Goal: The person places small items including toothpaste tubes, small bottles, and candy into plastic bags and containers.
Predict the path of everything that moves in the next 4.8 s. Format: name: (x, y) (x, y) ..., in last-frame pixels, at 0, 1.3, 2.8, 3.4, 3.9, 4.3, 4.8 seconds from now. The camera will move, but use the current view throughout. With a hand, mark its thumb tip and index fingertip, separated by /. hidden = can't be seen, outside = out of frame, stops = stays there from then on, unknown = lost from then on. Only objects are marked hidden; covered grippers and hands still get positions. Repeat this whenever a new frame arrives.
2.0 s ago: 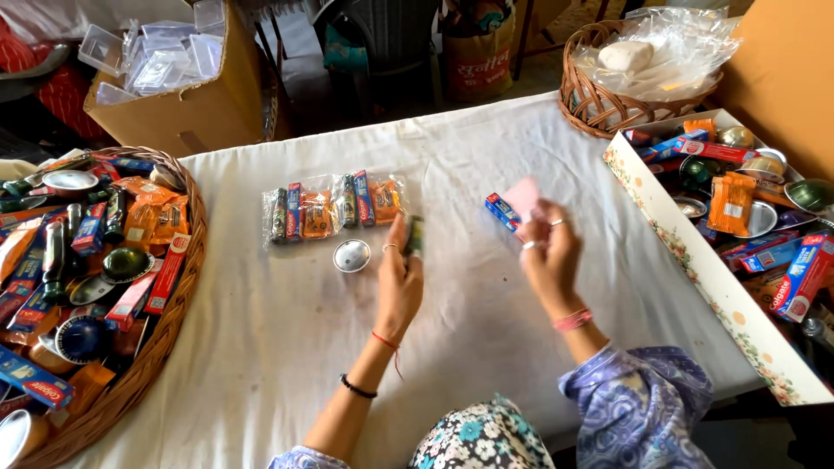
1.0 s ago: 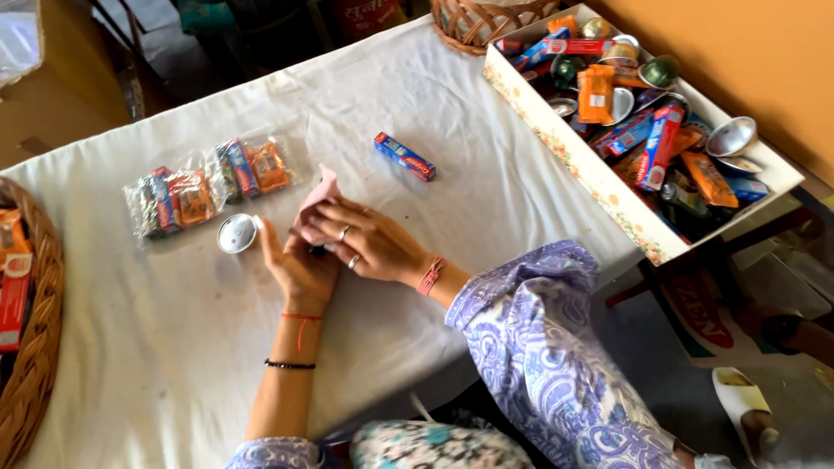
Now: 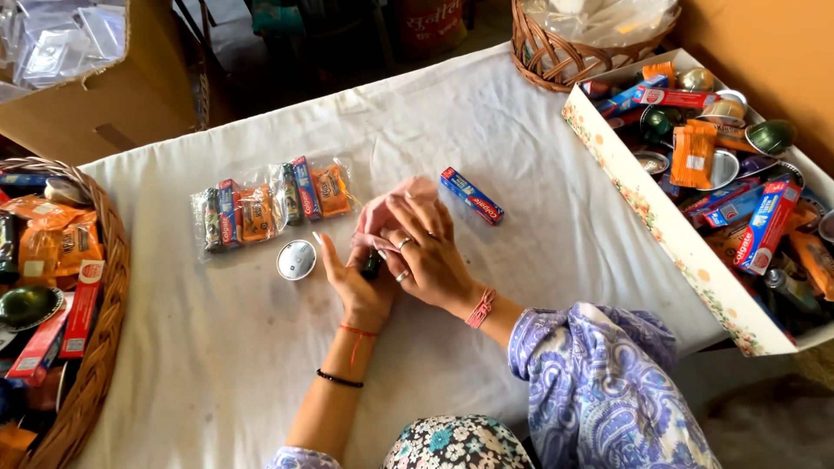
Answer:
small dark green bottle: (374, 261) (381, 236) (436, 272) (383, 257) (340, 245) (395, 261) (431, 300)
pink cloth: (391, 211) (374, 243) (417, 226) (398, 225) (359, 244) (389, 225) (423, 231)
left hand: (316, 236)/(380, 219) (317, 248)/(374, 222) (454, 279)/(431, 242) (404, 265)/(392, 225) (332, 254)/(324, 225) (388, 265)/(378, 224) (420, 273)/(410, 236)
right hand: (386, 251)/(387, 231) (361, 292)/(342, 260) (439, 213)/(421, 210) (390, 269)/(389, 223) (367, 298)/(350, 259) (411, 246)/(414, 208) (431, 230)/(428, 192)

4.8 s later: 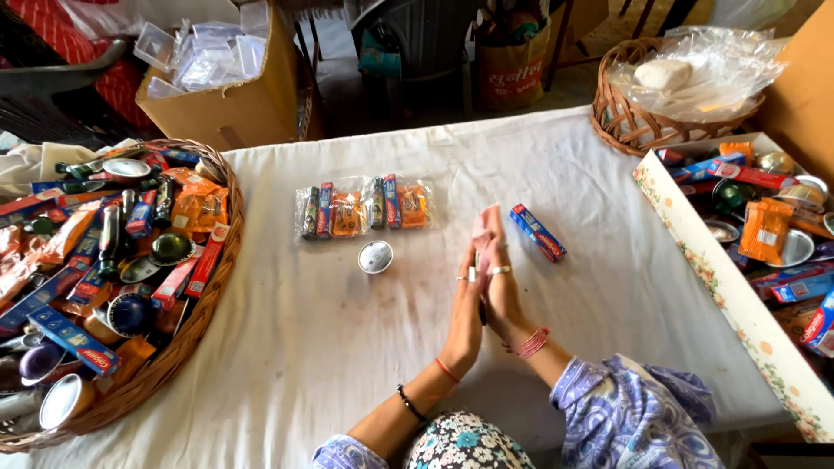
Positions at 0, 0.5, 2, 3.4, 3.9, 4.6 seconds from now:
small dark green bottle: (482, 302) (467, 307) (418, 252) (502, 280) (499, 255) (511, 273)
pink cloth: (487, 237) (450, 248) (431, 245) (512, 265) (497, 272) (532, 253)
left hand: (477, 274)/(471, 243) (448, 268)/(452, 243) (411, 250)/(436, 234) (503, 312)/(489, 287) (468, 270)/(481, 303) (494, 291)/(494, 318)
right hand: (496, 236)/(496, 205) (468, 248)/(455, 240) (441, 285)/(423, 248) (537, 215)/(525, 229) (537, 225)/(493, 240) (561, 204)/(532, 224)

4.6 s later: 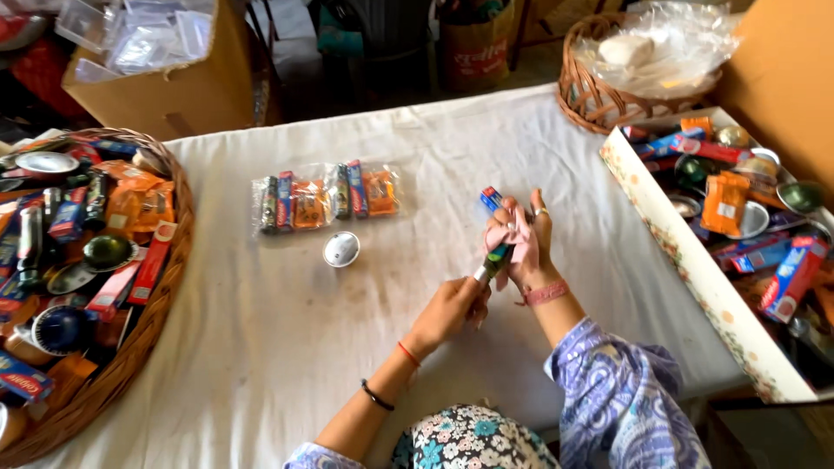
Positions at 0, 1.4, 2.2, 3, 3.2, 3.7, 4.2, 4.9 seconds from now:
small dark green bottle: (494, 262) (421, 251) (468, 258) (464, 272) (477, 275) (445, 239) (459, 244) (441, 236)
pink cloth: (513, 240) (460, 267) (505, 234) (463, 230) (483, 234) (450, 236) (465, 228) (449, 253)
left hand: (477, 280)/(479, 308) (450, 258)/(445, 240) (478, 278)/(465, 253) (474, 278)/(454, 239) (482, 288)/(455, 257) (446, 266)/(444, 239) (456, 264)/(456, 238) (434, 257)/(428, 233)
right hand: (541, 189)/(513, 210) (467, 226)/(455, 242) (542, 194)/(513, 207) (473, 229)/(463, 213) (491, 220)/(483, 238) (459, 238)/(453, 223) (470, 231)/(467, 201) (456, 246)/(444, 234)

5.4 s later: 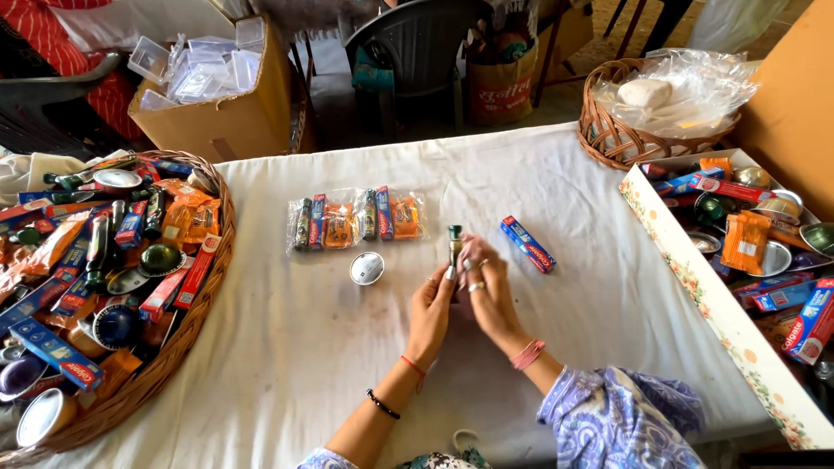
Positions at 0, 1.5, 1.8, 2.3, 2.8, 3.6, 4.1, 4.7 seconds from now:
small dark green bottle: (455, 258) (461, 269) (452, 268) (446, 265) (463, 270) (457, 266) (480, 281) (443, 254)
pink cloth: (469, 259) (456, 281) (468, 290) (458, 283) (463, 286) (461, 292) (467, 297) (453, 282)
left hand: (447, 278)/(451, 261) (477, 308)/(429, 235) (475, 305)/(427, 236) (468, 313)/(435, 231) (487, 319)/(433, 236) (472, 303)/(436, 231) (492, 324)/(462, 246) (446, 291)/(417, 228)
right hand: (471, 260)/(464, 248) (476, 255)/(460, 251) (470, 265)/(457, 266) (464, 264)/(447, 265) (472, 254)/(450, 260) (472, 252)/(440, 262) (473, 242)/(459, 260) (456, 266)/(452, 274)

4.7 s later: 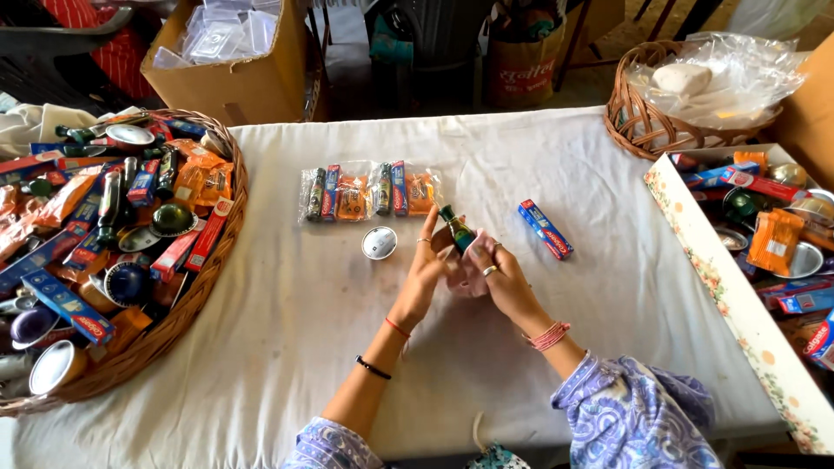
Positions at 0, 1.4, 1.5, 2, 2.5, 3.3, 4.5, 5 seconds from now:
small dark green bottle: (461, 236) (448, 266) (442, 268) (439, 255) (430, 250) (457, 260) (526, 237) (526, 237)
pink cloth: (469, 264) (458, 235) (450, 243) (480, 242) (457, 278) (495, 255) (463, 226) (460, 235)
small foil-lidded cup: (379, 242) (379, 242) (379, 242) (379, 242) (379, 242) (379, 242) (450, 253) (445, 249)
left hand: (464, 273)/(436, 207) (446, 250)/(457, 230) (438, 255)/(451, 233) (427, 236)/(447, 232) (419, 239)/(435, 226) (465, 264)/(459, 243) (472, 268)/(443, 229) (463, 263)/(449, 238)
right hand: (474, 249)/(469, 257) (458, 266)/(446, 230) (451, 277)/(436, 242) (495, 242)/(482, 223) (465, 272)/(445, 279) (517, 219)/(498, 228) (472, 268)/(460, 233) (474, 275)/(459, 249)

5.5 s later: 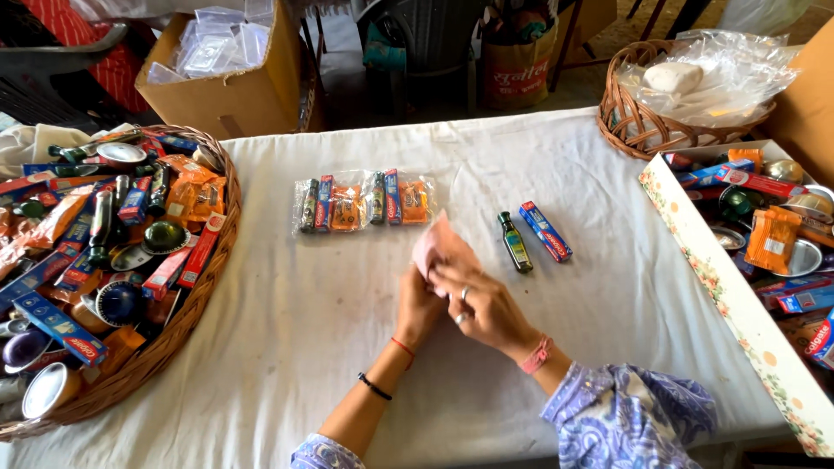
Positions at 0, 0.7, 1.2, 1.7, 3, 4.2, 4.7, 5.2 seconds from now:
pink cloth: (440, 248) (442, 261) (438, 268) (439, 263) (452, 251) (472, 265) (438, 257) (430, 269)
small foil-lidded cup: (429, 276) (430, 269) (428, 269) (426, 269) (440, 282) (463, 267) (442, 281) hidden
left hand: (452, 279)/(442, 253) (449, 277)/(436, 250) (454, 288)/(448, 264) (448, 279)/(437, 249) (451, 283)/(449, 261) (461, 295)/(457, 250) (432, 265)/(453, 250) (427, 269)/(447, 251)
right hand: (456, 291)/(437, 271) (463, 288)/(448, 274) (459, 287)/(445, 269) (462, 283)/(447, 258) (461, 284)/(439, 258) (481, 256)/(475, 244) (456, 277)/(449, 265) (443, 291)/(443, 269)

